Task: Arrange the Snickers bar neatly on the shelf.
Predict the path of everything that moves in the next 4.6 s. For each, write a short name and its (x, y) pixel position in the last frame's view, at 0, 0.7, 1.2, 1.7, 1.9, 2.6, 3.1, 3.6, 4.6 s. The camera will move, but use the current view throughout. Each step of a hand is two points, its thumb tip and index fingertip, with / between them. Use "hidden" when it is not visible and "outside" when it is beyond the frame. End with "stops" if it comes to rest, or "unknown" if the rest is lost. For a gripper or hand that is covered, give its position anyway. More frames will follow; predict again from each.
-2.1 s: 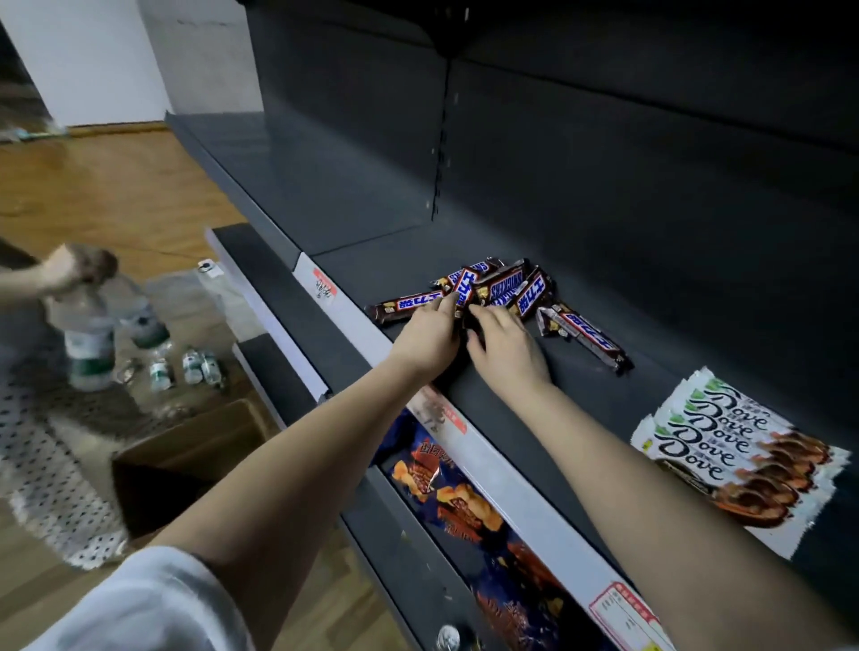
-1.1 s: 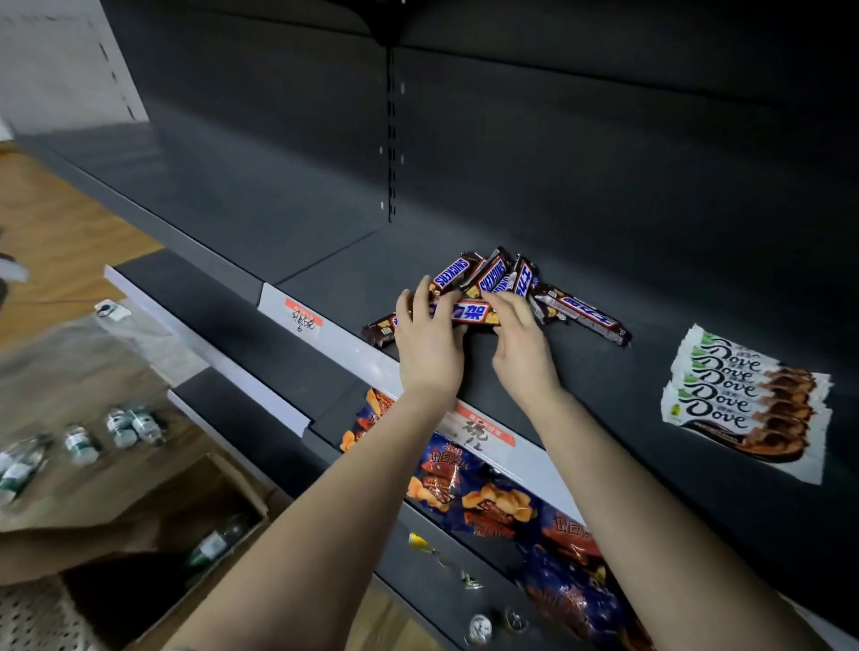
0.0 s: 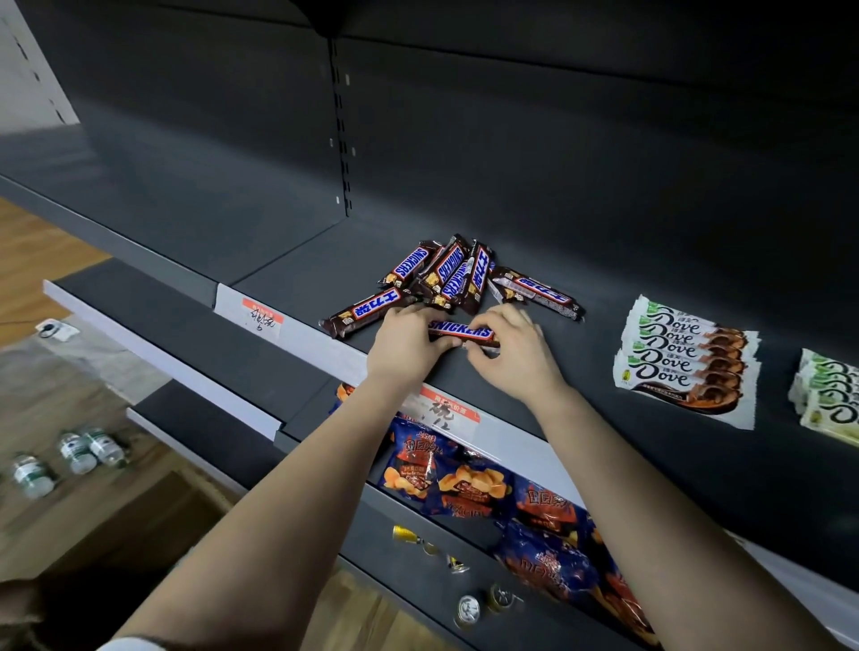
Snickers bar: (460, 332) (464, 329) (465, 327) (485, 314) (558, 314) outside outside outside outside
left hand: (464, 338)/(451, 316) (442, 334)/(442, 309) (447, 332)/(436, 306) (466, 323)/(456, 296) (535, 323)/(528, 291) outside outside outside outside
right hand: (470, 343)/(471, 328) (481, 337)/(484, 306) (480, 337)/(483, 311) (507, 323)/(506, 295) (583, 326)/(586, 296) outside outside outside outside

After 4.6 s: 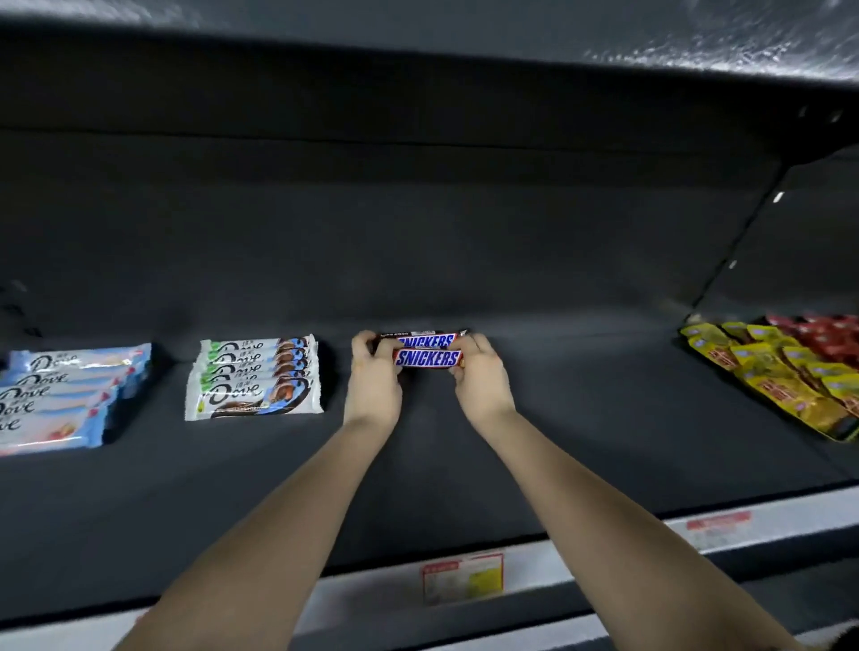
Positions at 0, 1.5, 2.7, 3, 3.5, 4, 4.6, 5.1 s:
left hand: (390, 366)/(396, 342) (403, 358)/(375, 325) outside outside outside outside outside outside
right hand: (462, 366)/(453, 344) (452, 361)/(445, 331) outside outside outside outside outside outside

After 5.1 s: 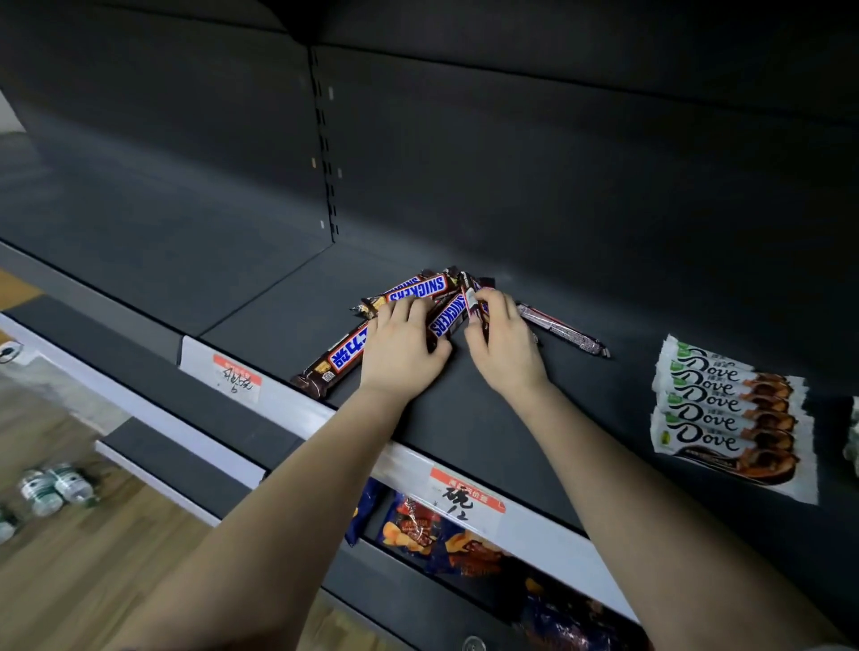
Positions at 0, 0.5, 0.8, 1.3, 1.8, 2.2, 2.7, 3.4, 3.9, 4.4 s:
Snickers bar: (474, 303) (471, 309) (478, 336) (486, 345) (506, 340) (707, 392) outside outside outside outside
Snickers bar: (409, 291) (375, 299) (361, 302) (361, 302) (361, 302) (361, 302) hidden hidden hidden hidden
left hand: (440, 334)/(426, 306) (440, 333)/(427, 285) (452, 345)/(454, 312) (466, 356)/(457, 330) (485, 345)/(482, 321) (684, 396)/(678, 367) outside outside outside outside
right hand: (473, 317)/(476, 296) (497, 326)/(486, 303) (520, 341)/(502, 319) (498, 364)/(496, 334) (522, 358)/(526, 327) (734, 412)/(734, 371) outside outside outside outside

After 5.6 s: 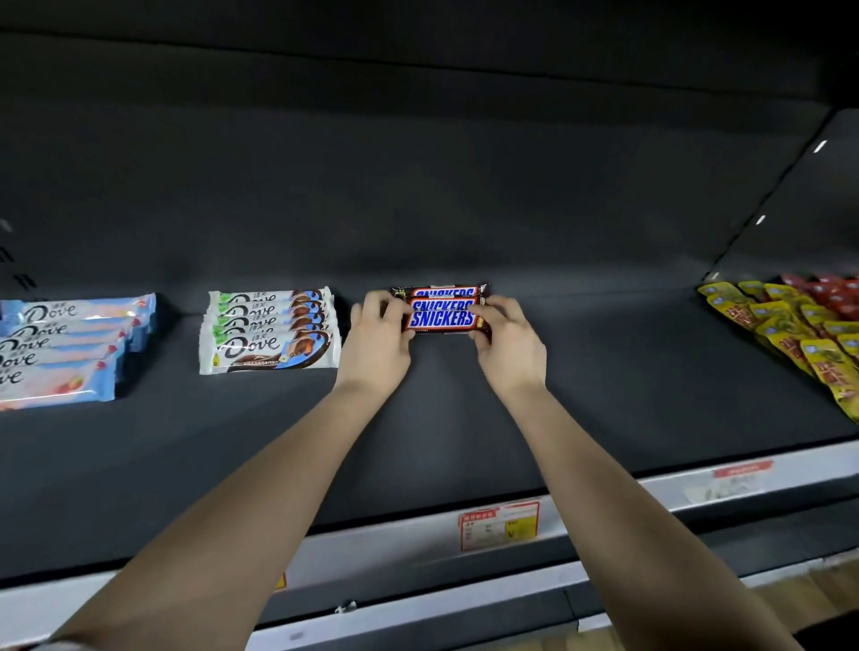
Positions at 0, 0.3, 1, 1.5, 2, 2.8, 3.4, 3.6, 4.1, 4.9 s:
left hand: (408, 325)/(405, 303) (410, 328)/(408, 305) (404, 331)/(412, 303) (415, 334)/(407, 299) (396, 319)/(389, 296) outside outside outside outside outside
right hand: (478, 328)/(476, 305) (485, 329)/(479, 303) (488, 328)/(491, 310) (498, 324)/(495, 311) (461, 315)/(445, 318) outside outside outside outside outside

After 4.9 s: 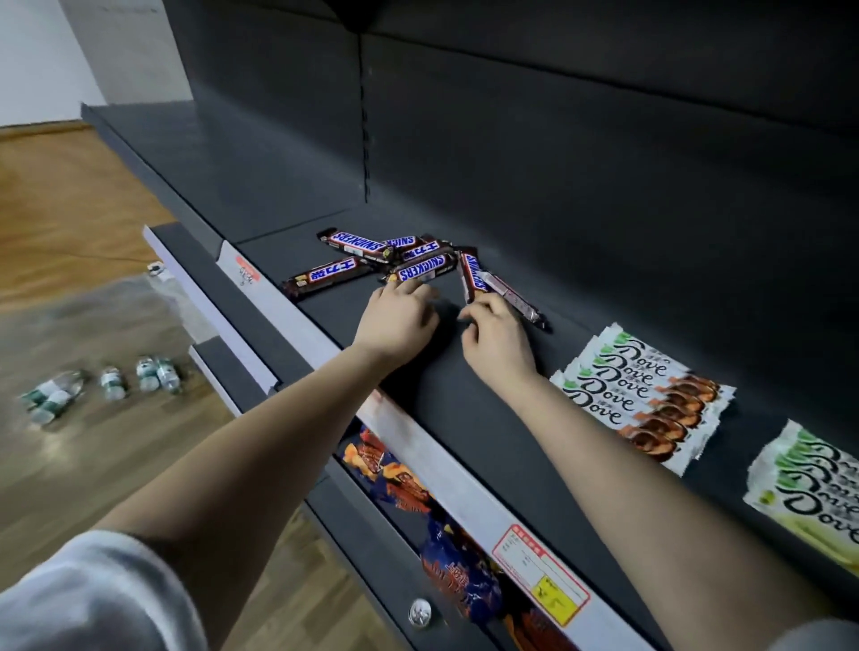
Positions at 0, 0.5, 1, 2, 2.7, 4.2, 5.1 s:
Snickers bar: (471, 274) (468, 266) (470, 266) (479, 315) (646, 431) hidden hidden
left hand: (430, 310)/(434, 291) (430, 283)/(436, 269) (434, 275)/(450, 253) (449, 305)/(458, 288) (593, 409)/(606, 384) outside unknown
right hand: (474, 330)/(463, 322) (462, 293)/(464, 281) (462, 297)/(460, 289) (483, 339)/(496, 299) (660, 460)/(680, 428) unknown

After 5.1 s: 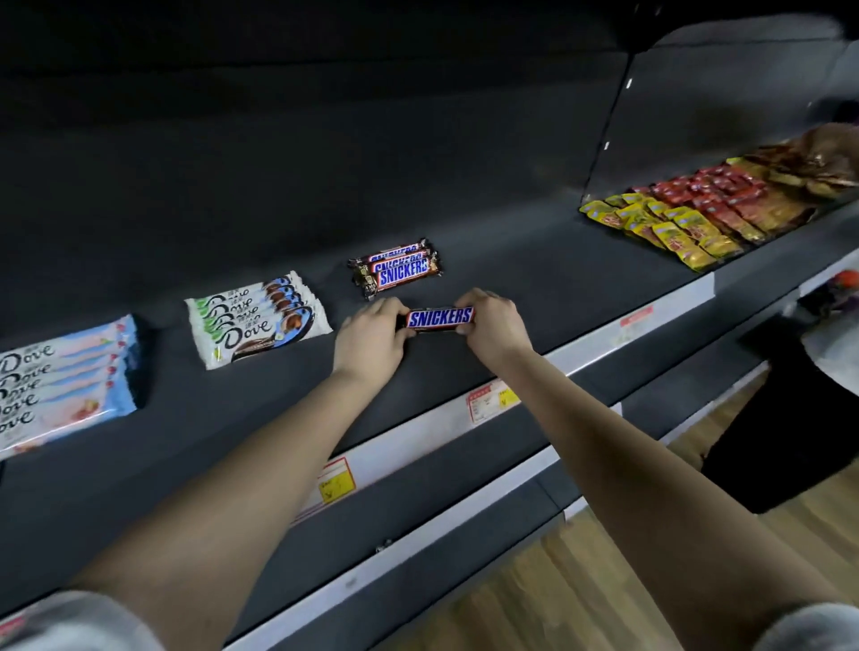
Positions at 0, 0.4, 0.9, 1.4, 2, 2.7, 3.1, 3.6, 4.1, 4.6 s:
Snickers bar: (439, 318) (424, 290) (413, 279) (416, 277) (423, 277) hidden hidden hidden hidden hidden
left hand: (408, 327)/(402, 311) (395, 303)/(386, 291) (389, 294)/(374, 279) (389, 295)/(368, 276) (308, 326)/(290, 307) outside outside unknown
right hand: (465, 323)/(460, 306) (445, 294)/(438, 277) (435, 285)/(422, 267) (434, 283)/(434, 261) (354, 302)/(339, 272) outside outside outside outside unknown

